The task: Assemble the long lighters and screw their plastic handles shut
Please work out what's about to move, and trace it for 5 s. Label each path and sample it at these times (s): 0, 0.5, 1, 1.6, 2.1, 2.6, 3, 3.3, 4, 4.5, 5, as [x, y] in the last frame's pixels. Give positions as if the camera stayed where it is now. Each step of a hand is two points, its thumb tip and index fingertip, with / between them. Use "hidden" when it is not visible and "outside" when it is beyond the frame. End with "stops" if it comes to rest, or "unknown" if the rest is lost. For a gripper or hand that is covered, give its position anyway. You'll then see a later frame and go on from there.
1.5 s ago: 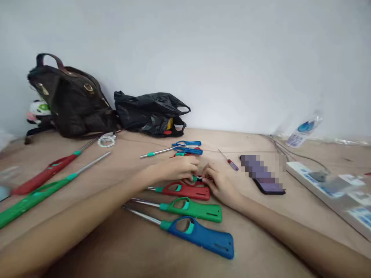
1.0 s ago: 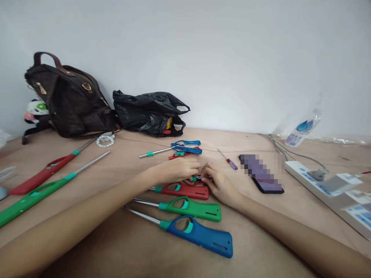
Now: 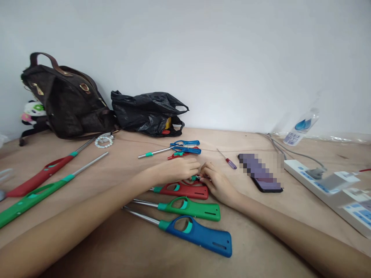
right hand: [203, 177]/[201, 181] [202, 177]/[202, 181] [203, 178]/[202, 181] [203, 177]/[202, 181] [203, 177]/[203, 182] [203, 177]/[202, 182] [203, 177]/[202, 181] [204, 176]/[202, 180] [203, 178]/[203, 181] [203, 178]/[206, 182] [203, 183]/[202, 190]

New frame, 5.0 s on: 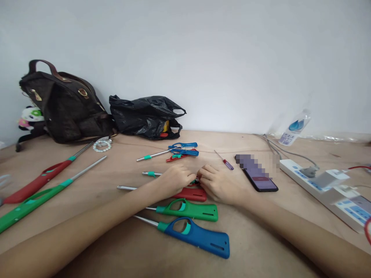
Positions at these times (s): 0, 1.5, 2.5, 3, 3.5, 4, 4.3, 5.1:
red long lighter with open handle: [195, 181] [187, 181] stops
left hand: [189, 177]/[189, 183] [178, 177]/[182, 180] [182, 177]/[181, 180] [180, 180]/[179, 182] [177, 176]/[180, 181] [178, 176]/[178, 184] [176, 176]/[178, 183] [175, 177]/[175, 184]
right hand: [201, 185]/[200, 191] [206, 185]/[189, 183] [204, 185]/[190, 182] [202, 187]/[190, 182] [204, 185]/[190, 182] [212, 184]/[199, 179] [209, 182]/[203, 182] [190, 152]/[186, 150]

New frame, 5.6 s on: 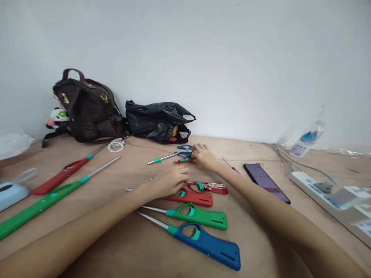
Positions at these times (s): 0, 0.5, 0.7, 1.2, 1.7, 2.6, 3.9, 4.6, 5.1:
red long lighter with open handle: [197, 186] [197, 186] [198, 186] [196, 186] [196, 187] [195, 187] [196, 187] [196, 177] [202, 184]
red plastic handle cover: [189, 160] [203, 159] [210, 162] [208, 178] [206, 185] [206, 185] [205, 187] [205, 178] [208, 185]
left hand: [184, 181]/[184, 187] [187, 181]/[189, 187] [187, 182]/[191, 188] [186, 183]/[186, 181] [184, 179]/[189, 179] [188, 183]/[189, 182] [185, 182]/[188, 183] [186, 173]/[197, 174] [197, 183]/[201, 182]
right hand: [193, 159]/[192, 159] [209, 156]/[207, 161] [212, 167]/[213, 165] [210, 183]/[211, 179] [207, 191]/[202, 184] [206, 191]/[200, 183] [206, 189]/[201, 181] [212, 184]/[207, 182] [206, 187]/[211, 188]

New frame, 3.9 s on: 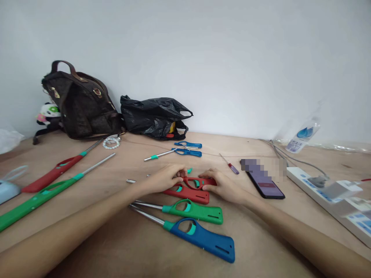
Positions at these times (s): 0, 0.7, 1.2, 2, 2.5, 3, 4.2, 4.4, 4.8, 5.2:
red long lighter with open handle: [192, 183] [193, 173] [198, 180] [205, 172] [200, 185] [202, 189] [199, 181] stops
red plastic handle cover: [201, 182] [201, 174] [203, 181] [208, 173] [202, 185] [204, 189] [204, 182] stops
left hand: [181, 179]/[185, 179] [183, 169]/[193, 170] [193, 179]/[197, 178] [176, 163]/[174, 165] [187, 181]/[185, 189] [196, 186]/[190, 188] [198, 183]/[198, 183] [200, 183]/[196, 184] [201, 186]/[203, 183] [200, 185]/[202, 184]
right hand: [203, 185]/[197, 177] [208, 180]/[204, 178] [203, 183]/[207, 184] [207, 176]/[213, 177] [206, 186]/[207, 192] [199, 193]/[206, 194] [232, 191]/[231, 198] [233, 190]/[230, 196] [214, 180]/[210, 184] [215, 182]/[209, 186]

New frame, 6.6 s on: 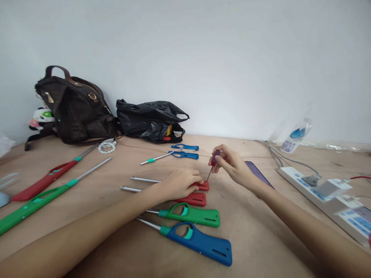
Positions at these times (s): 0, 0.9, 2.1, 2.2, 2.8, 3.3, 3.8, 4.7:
right hand: [215, 155]/[214, 157] [207, 160]/[212, 166] [208, 164]/[216, 165] [211, 165]/[211, 161] [214, 168]/[215, 167] [210, 165]/[217, 165] [205, 164]/[211, 166] [211, 168]/[210, 167]

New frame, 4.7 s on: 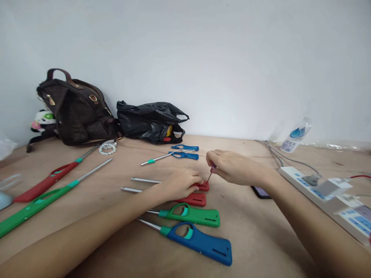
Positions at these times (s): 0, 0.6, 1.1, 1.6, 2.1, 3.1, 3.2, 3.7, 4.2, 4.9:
red long lighter with open handle: [197, 186] [197, 186] [197, 186] [197, 186] [196, 186] [193, 187] [192, 187] [178, 187] stops
red plastic handle cover: [202, 186] [202, 186] [201, 186] [201, 186] [201, 187] [199, 186] [198, 187] [189, 187] stops
small screwdriver: [212, 170] [210, 172] [211, 170] [210, 170] [210, 172] [229, 151] [226, 162] [219, 173] [219, 173] hidden
blue long lighter with open handle: [179, 155] [179, 155] [179, 155] [179, 155] [179, 155] [179, 155] [179, 155] [179, 155] [179, 156] [189, 171]
left hand: [198, 188]/[202, 187] [196, 188]/[201, 187] [196, 187]/[201, 187] [196, 188]/[199, 186] [195, 187]/[199, 187] [197, 189]/[199, 186] [197, 189]/[199, 187] [184, 164]/[189, 165] [165, 157]/[166, 157] [167, 170]/[170, 171]
right hand: [211, 168]/[209, 167] [206, 166]/[214, 165] [211, 167]/[209, 167] [211, 166]/[214, 165] [209, 165]/[215, 167] [227, 151]/[226, 152] [228, 164]/[225, 165] [206, 152]/[203, 155] [189, 161]/[191, 158] [203, 176]/[205, 170]

